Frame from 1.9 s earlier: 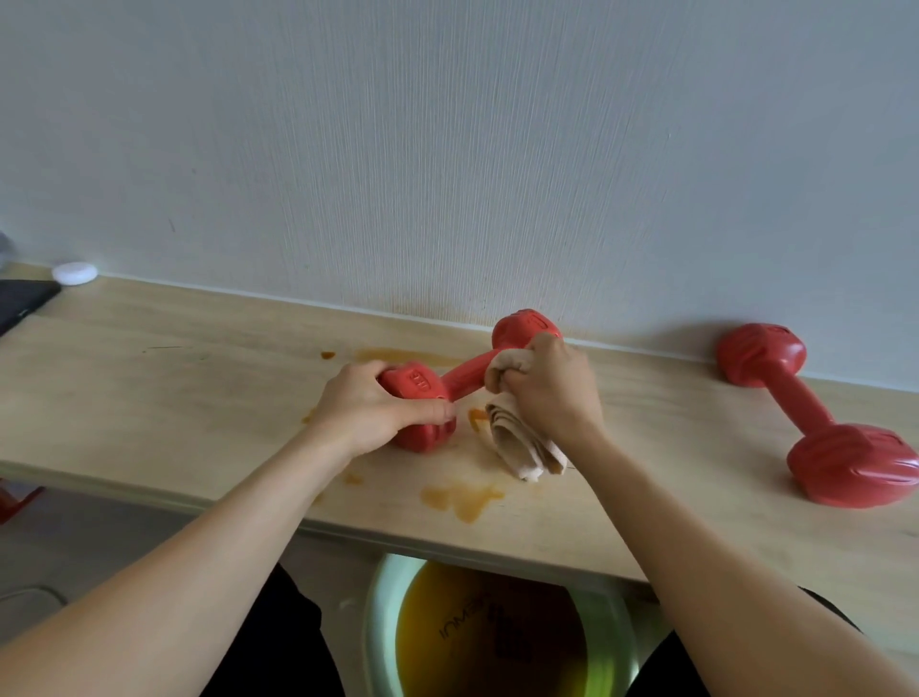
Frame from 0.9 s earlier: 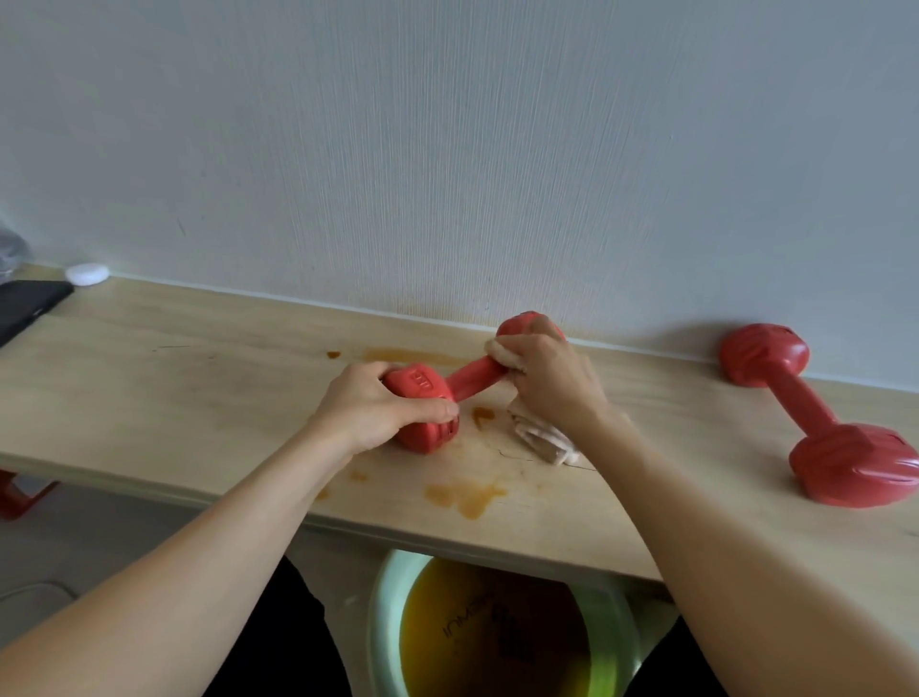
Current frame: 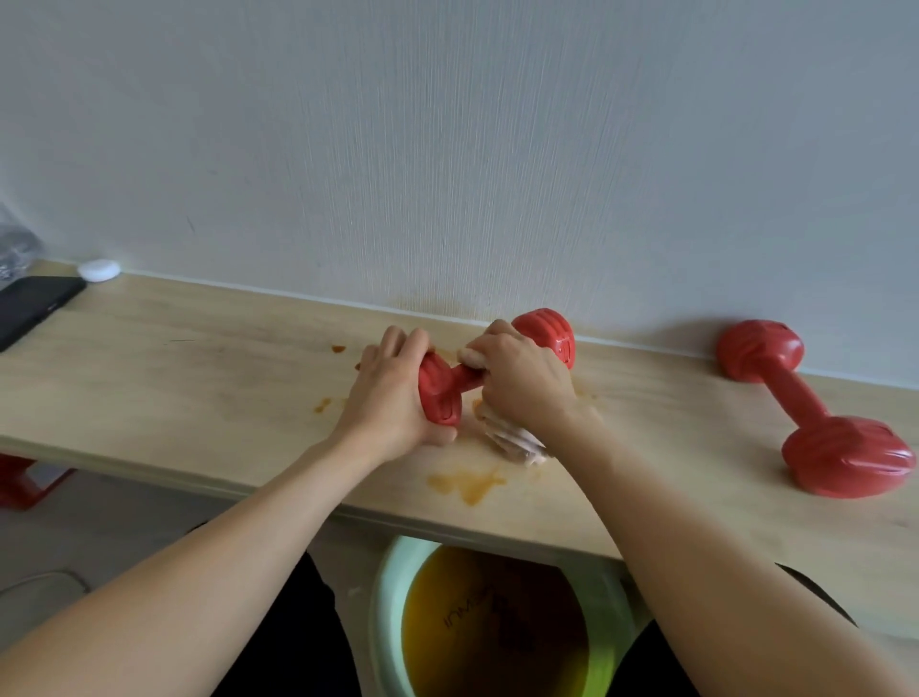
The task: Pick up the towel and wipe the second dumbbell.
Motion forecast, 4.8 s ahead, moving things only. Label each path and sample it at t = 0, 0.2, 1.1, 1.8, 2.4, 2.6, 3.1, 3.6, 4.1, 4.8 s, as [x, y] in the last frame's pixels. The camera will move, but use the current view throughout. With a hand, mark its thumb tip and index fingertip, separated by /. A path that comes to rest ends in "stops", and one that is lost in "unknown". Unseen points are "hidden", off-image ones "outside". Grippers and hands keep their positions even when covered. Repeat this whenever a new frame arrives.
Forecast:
small red dumbbell: [488, 366] [491, 372] [476, 365] [511, 353] [479, 345] [481, 343] [490, 349] [498, 362] stops
beige towel: [507, 424] [542, 414] [647, 404] [637, 360] [596, 321] [568, 281] [530, 269] [532, 269] [536, 264] [553, 259]
left hand: [456, 437]/[430, 360] [456, 441]/[437, 359] [522, 374]/[498, 371] [547, 316]/[554, 323] [509, 291]/[512, 300] [504, 290]/[509, 297] [512, 307]/[521, 315] [520, 317]/[529, 321] [520, 316]/[529, 325] [526, 318]/[536, 326]
right hand: [496, 371]/[468, 366] [534, 369]/[506, 365] [654, 350]/[629, 337] [646, 309]/[635, 282] [601, 277]/[603, 246] [574, 251]/[568, 207] [542, 310]/[517, 236] [559, 335]/[531, 250] [560, 316]/[540, 235] [568, 326]/[554, 236]

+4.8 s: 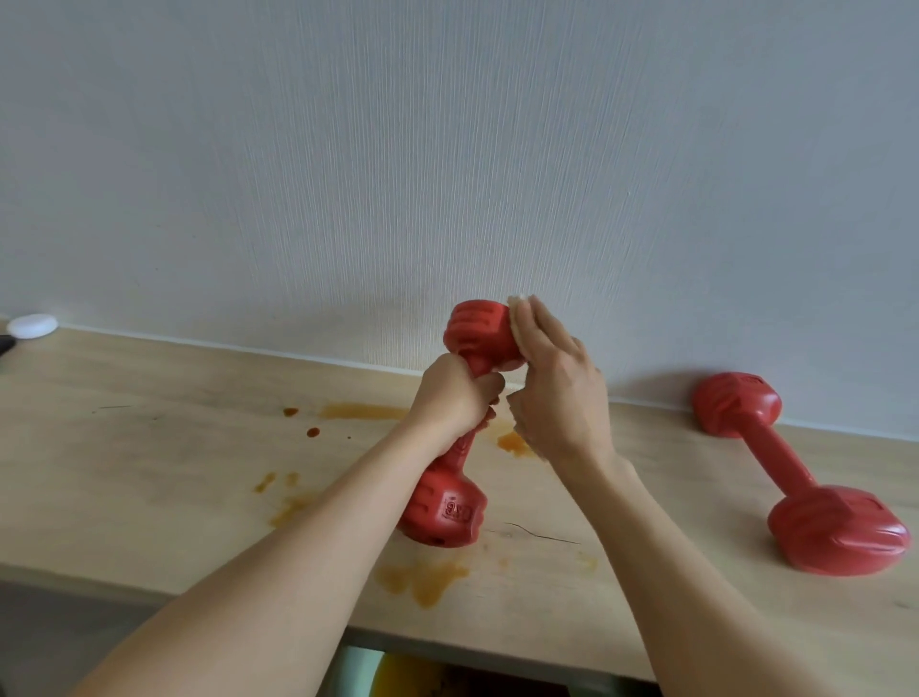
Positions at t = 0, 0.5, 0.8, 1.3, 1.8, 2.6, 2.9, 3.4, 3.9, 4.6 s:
beige towel: [515, 319] [504, 328] [529, 368] [500, 348] [531, 358] [539, 363] [532, 356] [547, 379] [522, 373] [526, 408]
left hand: [490, 381]/[500, 390] [481, 376]/[492, 385] [475, 368]/[482, 382] [479, 366]/[481, 389] [498, 374]/[494, 395] [506, 377]/[502, 396] [506, 372]/[500, 395] [488, 358]/[490, 372] [493, 371]/[497, 390] [484, 364]/[485, 380]
right hand: [534, 390]/[515, 296] [535, 398]/[504, 312] [547, 357]/[524, 291] [500, 304]/[479, 271] [530, 296]/[527, 276] [563, 299]/[541, 289] [546, 295]/[531, 275] [551, 305]/[544, 306] [518, 303]/[508, 303] [530, 327]/[518, 332]

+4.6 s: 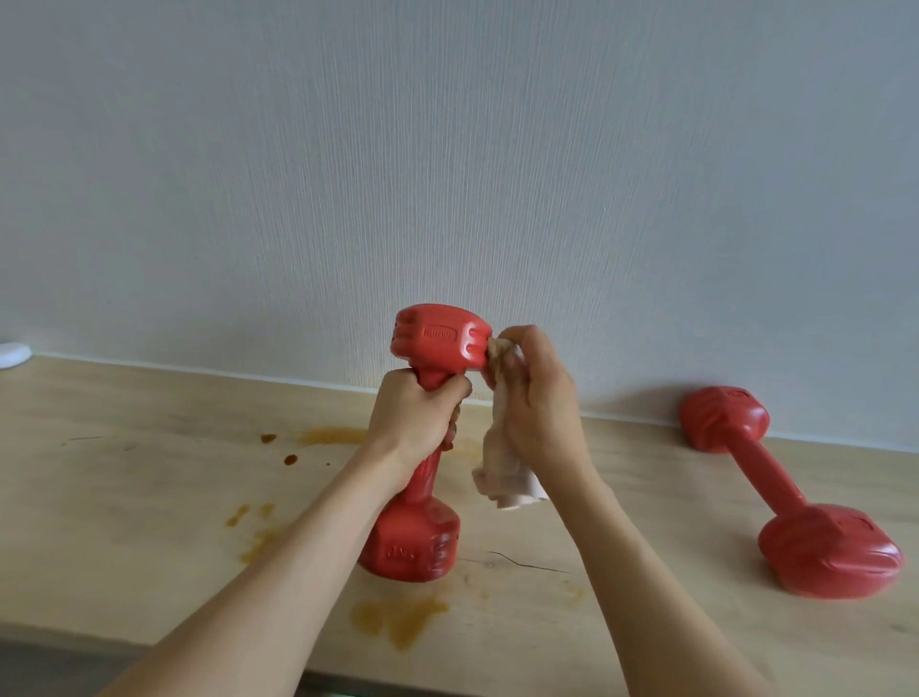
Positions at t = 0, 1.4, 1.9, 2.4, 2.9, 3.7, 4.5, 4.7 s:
beige towel: [503, 431] [503, 444] [482, 417] [482, 417] [469, 423] [486, 420] [500, 424] [491, 422]
left hand: [461, 386]/[461, 403] [462, 390]/[463, 406] [459, 393]/[456, 412] [459, 393]/[457, 412] [449, 391]/[452, 406] [460, 395]/[456, 410] [496, 396]/[471, 409] [470, 389]/[463, 400]
right hand: [505, 348]/[492, 353] [507, 349]/[489, 358] [501, 331]/[487, 334] [500, 333]/[486, 333] [471, 348]/[459, 349] [512, 344]/[499, 341] [526, 342]/[507, 322] [514, 343]/[509, 311]

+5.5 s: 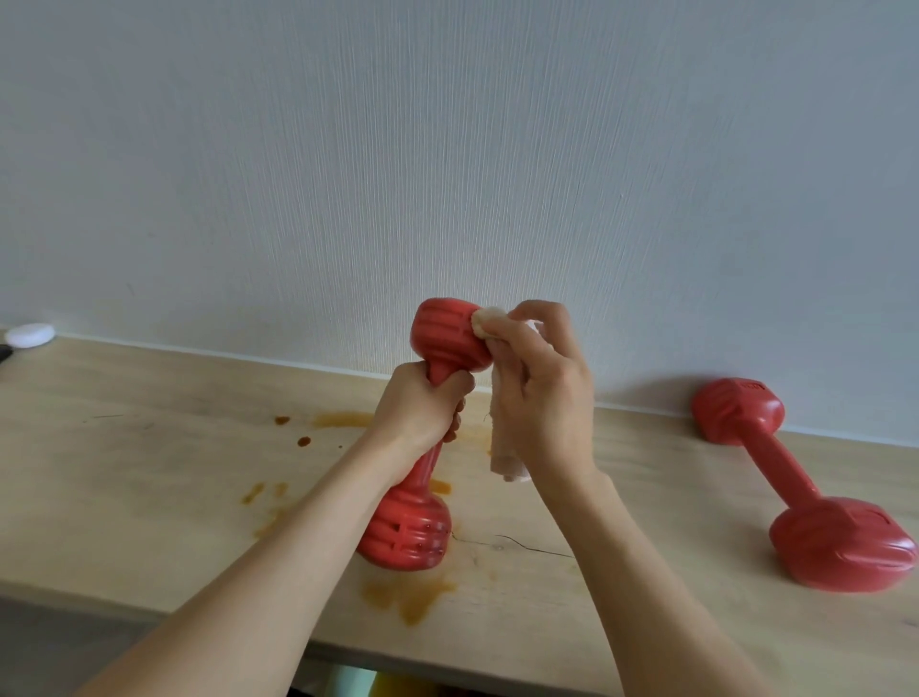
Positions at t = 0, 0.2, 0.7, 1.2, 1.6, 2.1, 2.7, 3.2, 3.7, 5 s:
beige towel: [500, 404] [508, 415] [510, 425] [513, 420] [498, 415] [499, 434] [529, 451] [471, 384] [485, 404] [499, 389]
right hand: [497, 331]/[480, 319] [514, 336]/[493, 325] [513, 344]/[494, 332] [515, 331]/[500, 331] [495, 314]/[490, 320] [493, 327]/[494, 340] [512, 345]/[514, 366] [476, 336]/[462, 301] [502, 345]/[497, 300] [508, 326]/[489, 307]

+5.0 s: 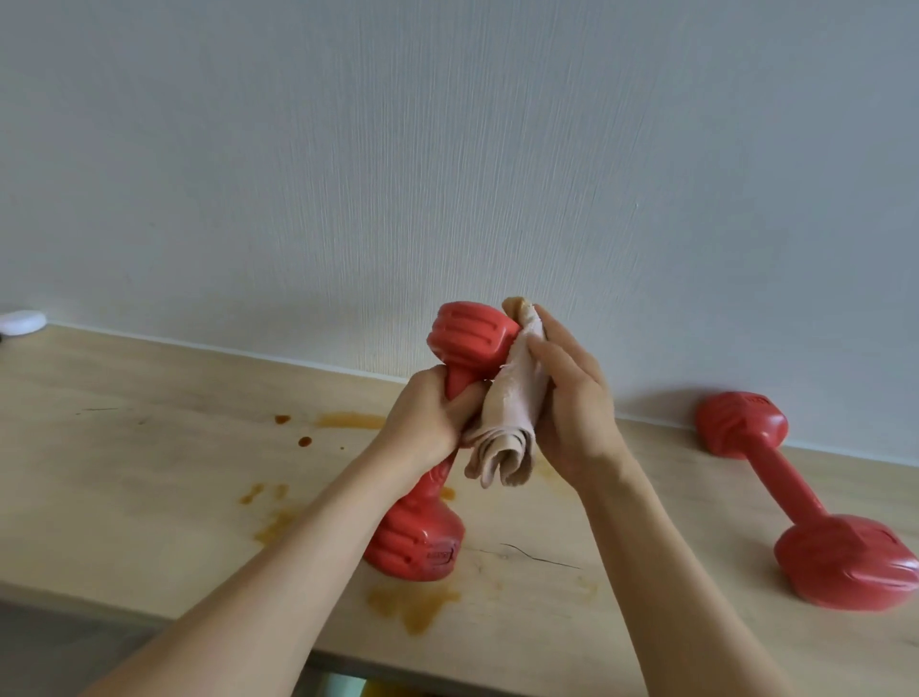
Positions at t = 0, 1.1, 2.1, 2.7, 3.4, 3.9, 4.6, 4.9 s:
small red dumbbell: [442, 443] [450, 449] [421, 431] [438, 436] [441, 438] [442, 438] [447, 444] [447, 447]
beige towel: [511, 395] [517, 392] [507, 414] [514, 413] [508, 418] [506, 414] [507, 364] [540, 393]
left hand: [486, 381]/[474, 408] [500, 383]/[481, 417] [458, 365]/[458, 383] [468, 383]/[465, 407] [470, 389]/[472, 407] [470, 391]/[472, 404] [473, 389]/[470, 410] [478, 396]/[478, 419]
right hand: [523, 332]/[503, 312] [507, 331]/[505, 293] [492, 360]/[495, 336] [528, 377]/[525, 357] [526, 398]/[523, 369] [528, 388]/[527, 366] [499, 340]/[487, 340] [533, 315]/[529, 314]

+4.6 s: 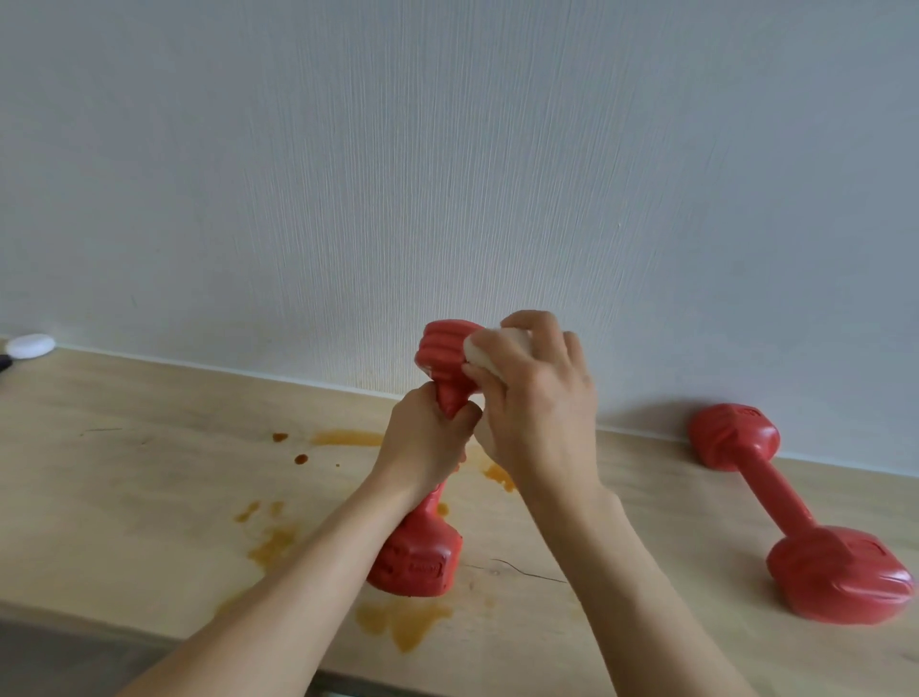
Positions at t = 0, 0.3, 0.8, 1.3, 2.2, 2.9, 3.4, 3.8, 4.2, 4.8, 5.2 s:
small red dumbbell: [438, 460] [438, 463] [420, 461] [436, 459] [434, 461] [429, 450] [429, 448] [430, 452] [435, 456] [458, 462] [420, 455]
beige towel: [492, 381] [526, 408] [493, 421] [528, 425] [507, 430] [514, 437] [500, 442] [494, 424] [515, 424] [541, 441] [499, 421]
left hand: [464, 406]/[460, 426] [468, 413]/[467, 435] [453, 396]/[456, 432] [487, 401]/[471, 407] [463, 396]/[460, 414] [463, 394]/[462, 413] [458, 392]/[455, 412] [461, 391]/[457, 411] [471, 398]/[463, 417] [526, 411]/[507, 411] [459, 386]/[454, 401]
right hand: [483, 359]/[473, 358] [518, 333]/[514, 332] [502, 366]/[492, 355] [535, 367]/[540, 361] [513, 363]/[500, 357] [522, 365]/[503, 364] [505, 366]/[488, 389] [507, 375]/[499, 360] [527, 357]/[524, 352] [547, 364]/[531, 365] [501, 373]/[500, 353]

